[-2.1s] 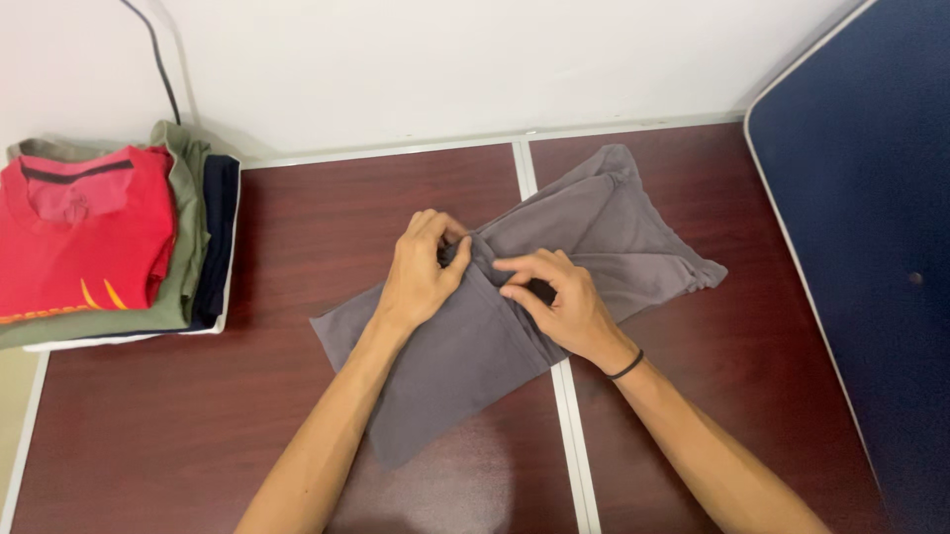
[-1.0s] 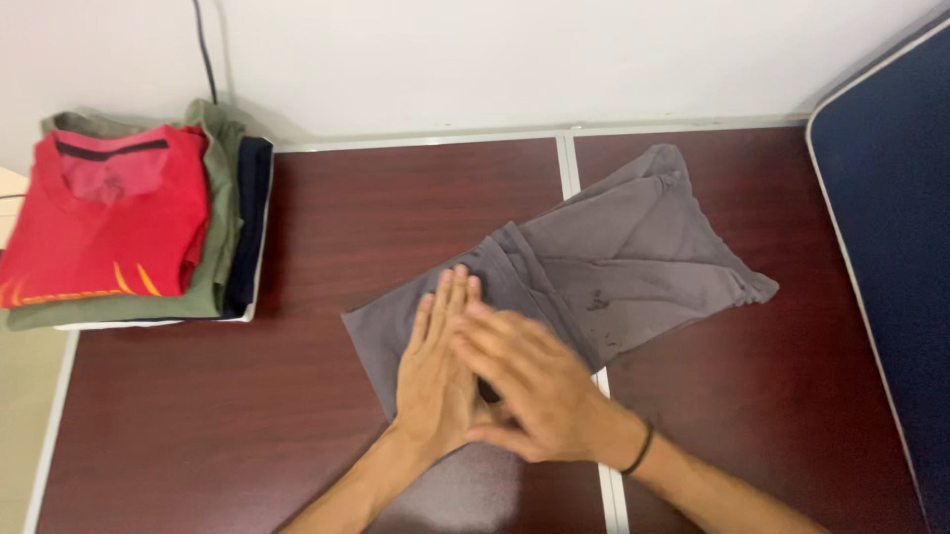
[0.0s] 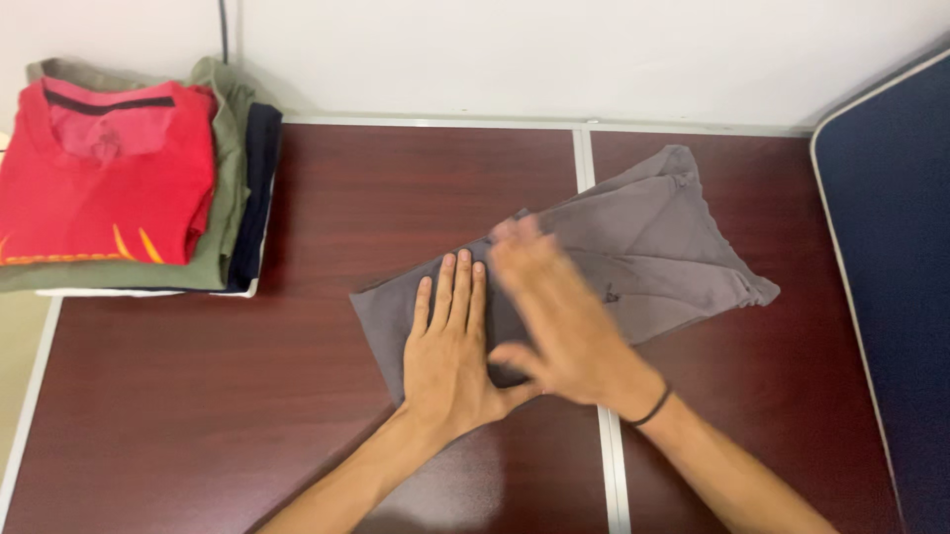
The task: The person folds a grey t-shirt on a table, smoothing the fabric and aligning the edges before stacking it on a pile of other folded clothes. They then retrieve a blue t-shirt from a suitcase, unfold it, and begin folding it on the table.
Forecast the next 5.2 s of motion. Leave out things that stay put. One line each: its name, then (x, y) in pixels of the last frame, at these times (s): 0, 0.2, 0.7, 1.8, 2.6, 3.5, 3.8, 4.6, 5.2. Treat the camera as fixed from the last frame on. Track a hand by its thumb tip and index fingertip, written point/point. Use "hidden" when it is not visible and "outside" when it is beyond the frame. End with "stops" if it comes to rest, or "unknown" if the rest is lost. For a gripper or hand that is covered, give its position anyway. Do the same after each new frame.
grey t-shirt: (549, 282) (547, 282) (536, 298) (555, 291) (551, 295) (617, 268) (613, 263) (606, 256) (613, 262)
left hand: (537, 384)/(475, 268) (529, 373)/(488, 273) (543, 399)/(465, 272) (416, 396)/(355, 365) (418, 297)/(387, 264) (623, 380)/(616, 347) (591, 375)/(595, 362) (551, 343)/(564, 340) (548, 373)/(563, 350)
right hand: (491, 349)/(507, 242) (441, 368)/(441, 267) (514, 291)/(536, 211) (488, 342)/(526, 249) (478, 333)/(517, 252) (707, 300)/(686, 277) (722, 309)/(726, 261) (689, 341)/(709, 333) (699, 322)/(705, 317)

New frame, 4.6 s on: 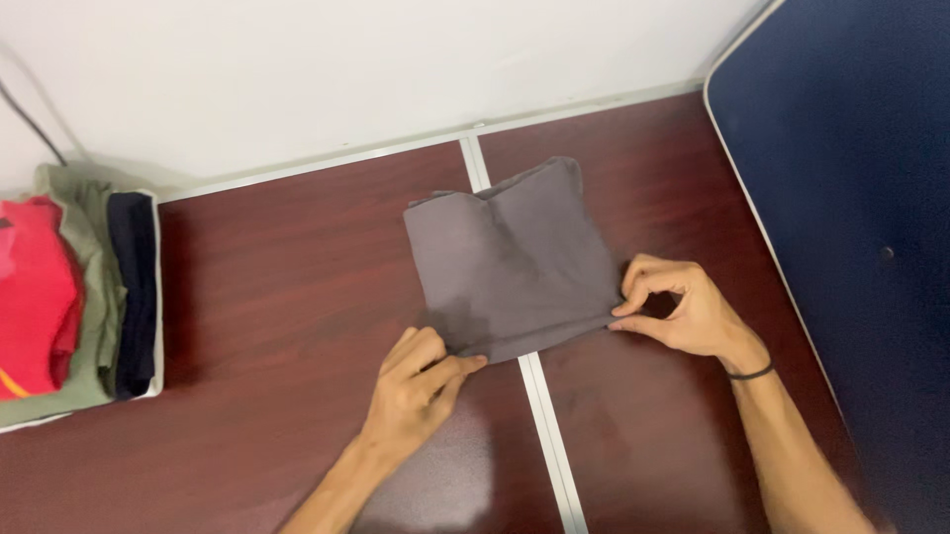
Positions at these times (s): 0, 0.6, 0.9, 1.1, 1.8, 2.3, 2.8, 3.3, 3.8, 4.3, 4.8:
left hand: (469, 368)/(478, 363) (465, 404)/(475, 377) (452, 222)/(423, 179) (455, 208)/(440, 201) (432, 196)/(418, 208) (426, 206)/(404, 206) (517, 354)/(467, 232) (505, 329)/(468, 226) (522, 358)/(463, 225) stops
right hand: (613, 329)/(630, 317) (618, 308)/(623, 302) (545, 199)/(545, 144) (523, 180)/(524, 168) (541, 161)/(540, 161) (553, 156)/(560, 138) (566, 151)/(562, 142) (448, 295)/(456, 217) (509, 294)/(549, 212) (564, 213)/(590, 157) (562, 153)/(564, 136)

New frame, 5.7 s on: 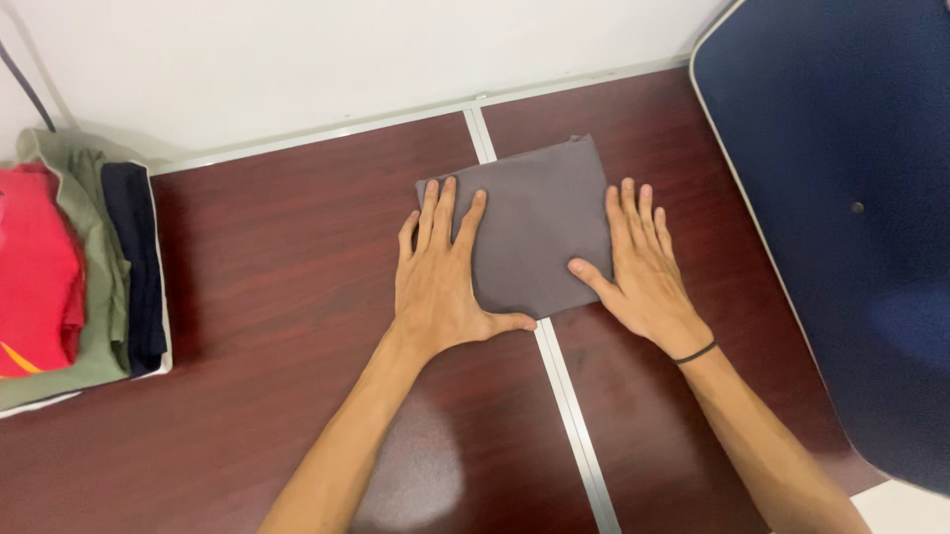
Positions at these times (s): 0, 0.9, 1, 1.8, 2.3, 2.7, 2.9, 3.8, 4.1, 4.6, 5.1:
left hand: (532, 331)/(473, 193) (535, 336)/(454, 195) (534, 336)/(454, 194) (534, 331)/(454, 191) (531, 328)/(468, 194) (527, 329)/(504, 306) (529, 325)/(500, 316) (485, 326)/(484, 313) (482, 329)/(483, 323) (492, 341)/(461, 342) (581, 329)/(583, 251)
right hand: (569, 260)/(616, 186) (545, 168)/(576, 114) (544, 170)/(579, 110) (593, 294)/(599, 228) (620, 299)/(627, 288) (626, 290)/(617, 289) (625, 288)/(621, 287) (612, 299)/(625, 289) (598, 296)/(621, 293) (597, 300)/(613, 284) (602, 300)/(596, 275)

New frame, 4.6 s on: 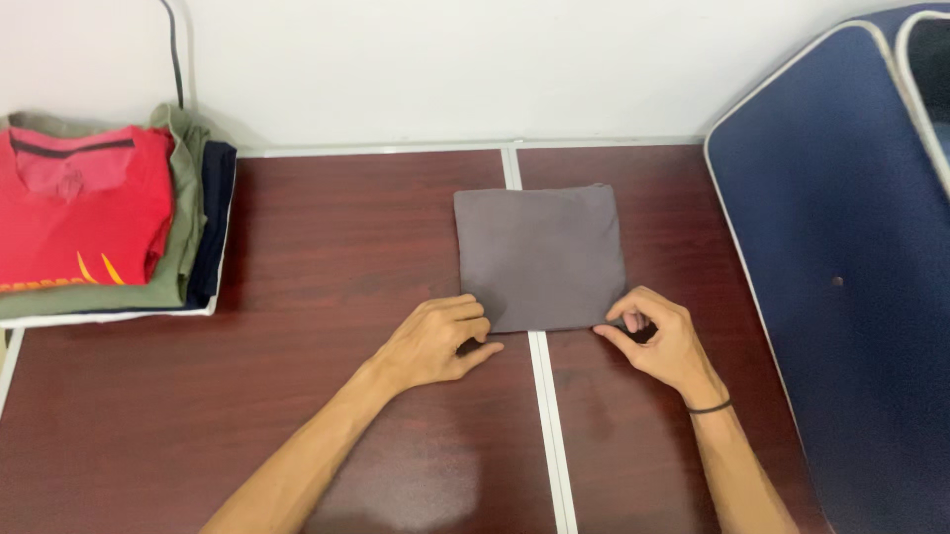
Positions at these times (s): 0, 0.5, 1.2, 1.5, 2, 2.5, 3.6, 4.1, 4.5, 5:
grey t-shirt: (540, 260) (545, 258) (545, 258) (558, 258) (519, 286) (514, 281) (509, 278) stops
left hand: (497, 348)/(469, 345) (578, 349)/(587, 277) (546, 280)/(575, 251) (511, 245)/(530, 232) (458, 243)/(473, 238) (455, 210)/(438, 200) (431, 211)/(431, 208) (512, 222)/(511, 191) (528, 196)/(526, 187) (527, 202)/(523, 193)
right hand: (599, 329)/(615, 316) (603, 329)/(600, 305) (630, 275)/(680, 196) (609, 270)/(617, 221) (559, 247)/(568, 218) (586, 229)/(603, 203) (564, 214)/(566, 184) (561, 209)/(564, 204) (556, 207)/(575, 197) (540, 223)/(559, 205)

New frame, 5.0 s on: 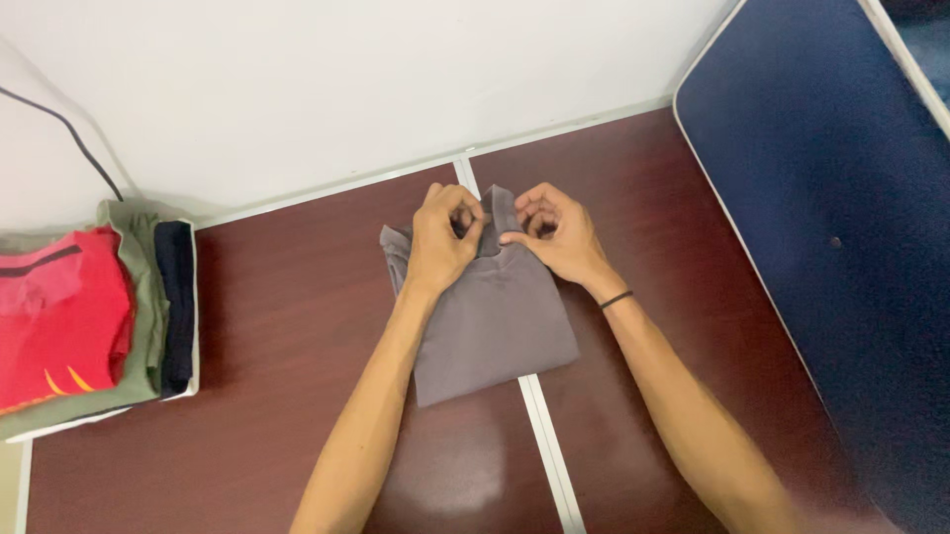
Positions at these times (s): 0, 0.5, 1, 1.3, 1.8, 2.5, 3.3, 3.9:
left hand: (484, 220)/(477, 213) (486, 207)/(478, 210) (486, 217)/(475, 199) (492, 219)/(483, 206) (519, 267)/(489, 253) (473, 290)/(455, 278) (449, 239)/(437, 236) (434, 219)/(422, 226)
right hand: (502, 240)/(520, 216) (508, 229)/(510, 225) (522, 225)/(523, 210) (508, 238)/(512, 213) (509, 210)/(513, 182) (512, 208)/(513, 189) (506, 200)/(525, 191) (449, 369)/(459, 347)

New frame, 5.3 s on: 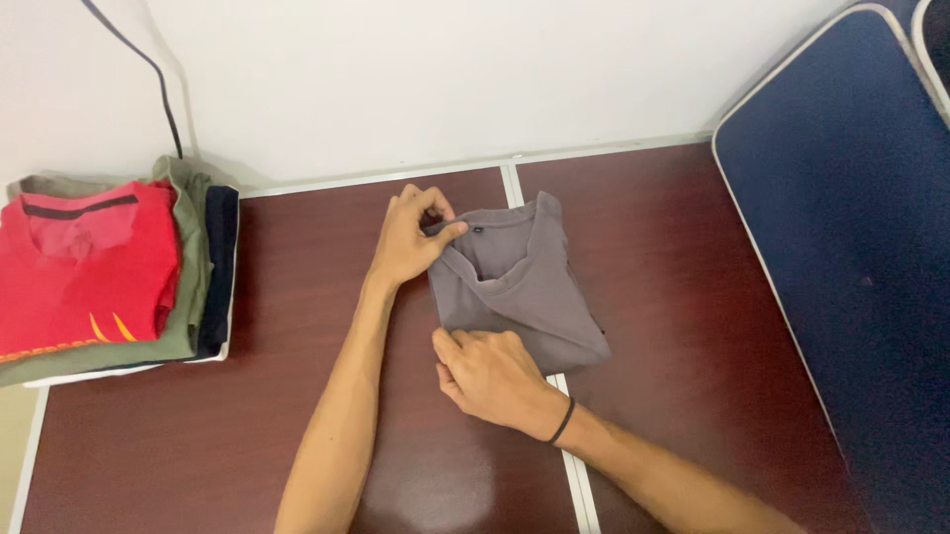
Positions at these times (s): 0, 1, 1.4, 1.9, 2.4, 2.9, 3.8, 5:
grey t-shirt: (512, 289) (504, 298) (498, 286) (506, 273) (503, 270) (442, 243) (67, 243) (93, 249)
left hand: (465, 230)/(449, 221) (452, 271)/(425, 274) (447, 258)/(428, 249) (457, 268)/(445, 237) (463, 273)/(440, 228) (386, 249)/(355, 192) outside (92, 217)/(71, 183)
right hand: (441, 366)/(450, 353) (517, 261)/(559, 255) (514, 251)/(535, 227) (539, 240)/(547, 206) (532, 248)/(547, 199) (494, 200)/(501, 156) (105, 186)/(163, 139) (68, 340)/(36, 267)

